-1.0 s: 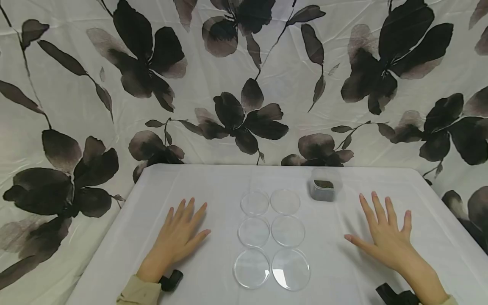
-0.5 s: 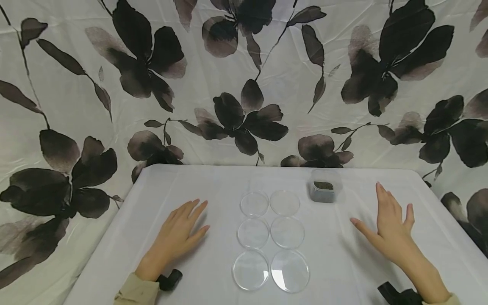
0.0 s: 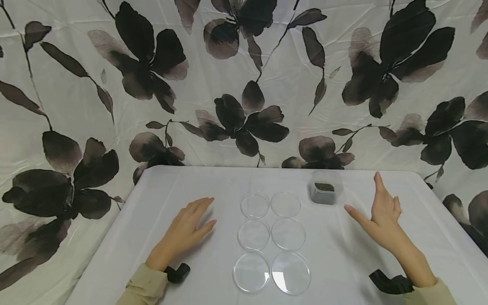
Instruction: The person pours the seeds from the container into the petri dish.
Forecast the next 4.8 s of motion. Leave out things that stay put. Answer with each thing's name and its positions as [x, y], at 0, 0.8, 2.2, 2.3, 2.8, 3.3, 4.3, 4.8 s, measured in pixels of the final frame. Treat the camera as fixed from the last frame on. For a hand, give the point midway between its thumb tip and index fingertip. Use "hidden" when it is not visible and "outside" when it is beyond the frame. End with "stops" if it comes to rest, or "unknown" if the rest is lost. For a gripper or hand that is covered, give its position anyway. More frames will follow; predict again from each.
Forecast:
clear plastic seed container: [326, 188] [326, 188] [326, 188] [326, 188] [325, 188] [320, 180] [292, 174] [283, 179]
left hand: [208, 209] [226, 200] [241, 206] [242, 206] [243, 207] [242, 202] stops
right hand: [353, 189] [345, 174] [320, 182] [320, 182] [319, 181] [314, 175] [284, 170] [276, 176]

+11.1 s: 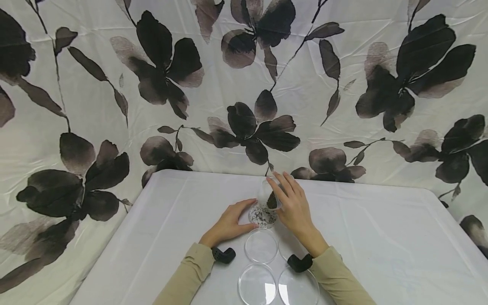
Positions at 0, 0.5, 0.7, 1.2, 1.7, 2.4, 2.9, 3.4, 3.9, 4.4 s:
clear plastic seed container: [272, 196] [273, 194] [274, 195] [276, 201] [273, 214] [271, 218] stops
left hand: [249, 211] [249, 211] [245, 212] [237, 225] [244, 238] stops
right hand: [267, 192] [268, 191] [269, 192] [270, 197] [265, 209] stops

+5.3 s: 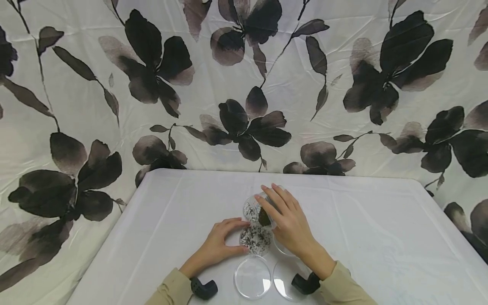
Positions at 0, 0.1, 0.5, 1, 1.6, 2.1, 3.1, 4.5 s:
clear plastic seed container: [265, 211] [265, 211] [266, 209] [268, 207] [274, 215] [273, 228] [265, 246] [263, 248]
left hand: [242, 234] [241, 235] [241, 234] [240, 234] [230, 243] [230, 264] [241, 275] [241, 273]
right hand: [261, 206] [259, 206] [259, 206] [262, 204] [268, 212] [267, 226] [261, 240] [260, 244]

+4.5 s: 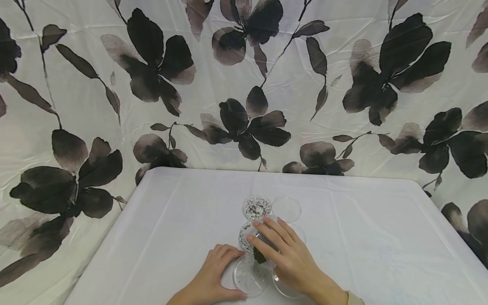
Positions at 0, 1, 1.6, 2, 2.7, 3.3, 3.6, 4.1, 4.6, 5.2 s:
clear plastic seed container: [262, 246] [262, 245] [262, 245] [263, 244] [263, 245] [263, 245] [263, 244] [266, 240] [282, 221] [302, 192]
right hand: [260, 242] [259, 242] [260, 242] [260, 240] [259, 241] [259, 241] [261, 241] [255, 237] [274, 217] [296, 188]

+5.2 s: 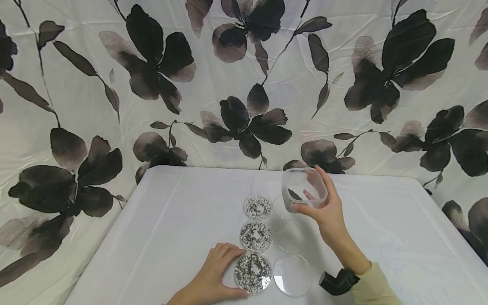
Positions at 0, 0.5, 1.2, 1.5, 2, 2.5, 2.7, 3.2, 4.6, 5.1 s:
clear plastic seed container: [303, 191] [322, 174] [326, 183] [324, 188] stops
left hand: [241, 270] [241, 270] [242, 270] [242, 271] [242, 271] [241, 270] [240, 269] [234, 258] [240, 202] [246, 204]
right hand: [297, 186] [316, 170] [319, 178] [319, 183] [320, 184] [321, 184] [323, 183] [328, 175] [289, 193] [288, 200]

